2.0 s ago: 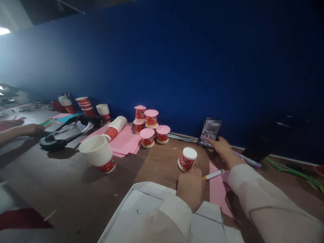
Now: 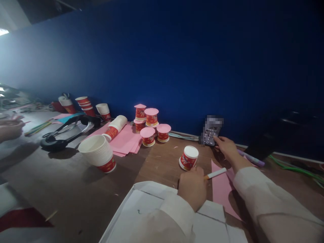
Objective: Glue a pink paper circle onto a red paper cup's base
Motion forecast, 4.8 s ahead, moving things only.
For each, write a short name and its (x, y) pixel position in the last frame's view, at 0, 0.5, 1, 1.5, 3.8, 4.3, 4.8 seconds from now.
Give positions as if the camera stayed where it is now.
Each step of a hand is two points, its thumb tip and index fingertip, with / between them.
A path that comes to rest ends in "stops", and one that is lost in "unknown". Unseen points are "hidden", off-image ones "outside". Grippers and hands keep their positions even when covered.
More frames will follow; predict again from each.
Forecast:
white marker with orange end: (217, 173) (217, 173) (217, 173) (217, 173) (242, 177) (249, 174) (242, 176)
orange marker cap: (206, 178) (206, 177) (206, 177) (206, 177) (223, 182) (215, 179) (207, 177)
left hand: (206, 180)/(202, 177) (206, 180)/(202, 177) (206, 181)/(202, 177) (206, 180)/(202, 176) (222, 187)/(217, 185) (215, 182)/(209, 182) (204, 165)/(192, 151)

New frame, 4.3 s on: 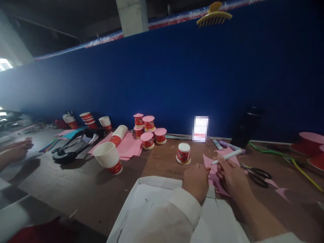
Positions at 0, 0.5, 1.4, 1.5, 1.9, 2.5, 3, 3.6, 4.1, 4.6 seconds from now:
red paper cup with yellow band: (183, 153) (185, 151) (201, 157) (208, 160) (205, 160) (208, 158) (211, 156) (206, 155) (202, 152) (204, 152)
white marker with orange end: (228, 157) (225, 160) (229, 168) (230, 168) (228, 171) (235, 171) (235, 172) (232, 172) (229, 169) (227, 170)
left hand: (206, 170)/(203, 172) (196, 157)/(186, 147) (206, 161)/(196, 146) (213, 167)/(201, 148) (212, 168)/(197, 147) (192, 154)/(196, 159) (202, 158)/(202, 162) (195, 159)/(197, 160) (192, 158)/(196, 157) (195, 159)/(200, 159)
right hand: (218, 153)/(220, 163) (214, 159)/(214, 169) unknown

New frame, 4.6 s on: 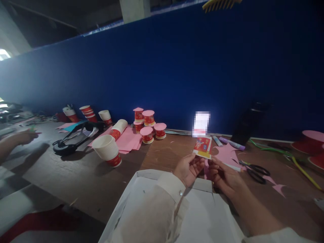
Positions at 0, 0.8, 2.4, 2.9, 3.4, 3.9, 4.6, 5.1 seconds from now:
red paper cup with yellow band: (203, 147) (198, 149) (198, 153) stops
left hand: (194, 154)/(198, 153) (185, 146)/(203, 150) (193, 151)/(202, 148) (192, 151)/(200, 149) (193, 151)/(199, 149) stops

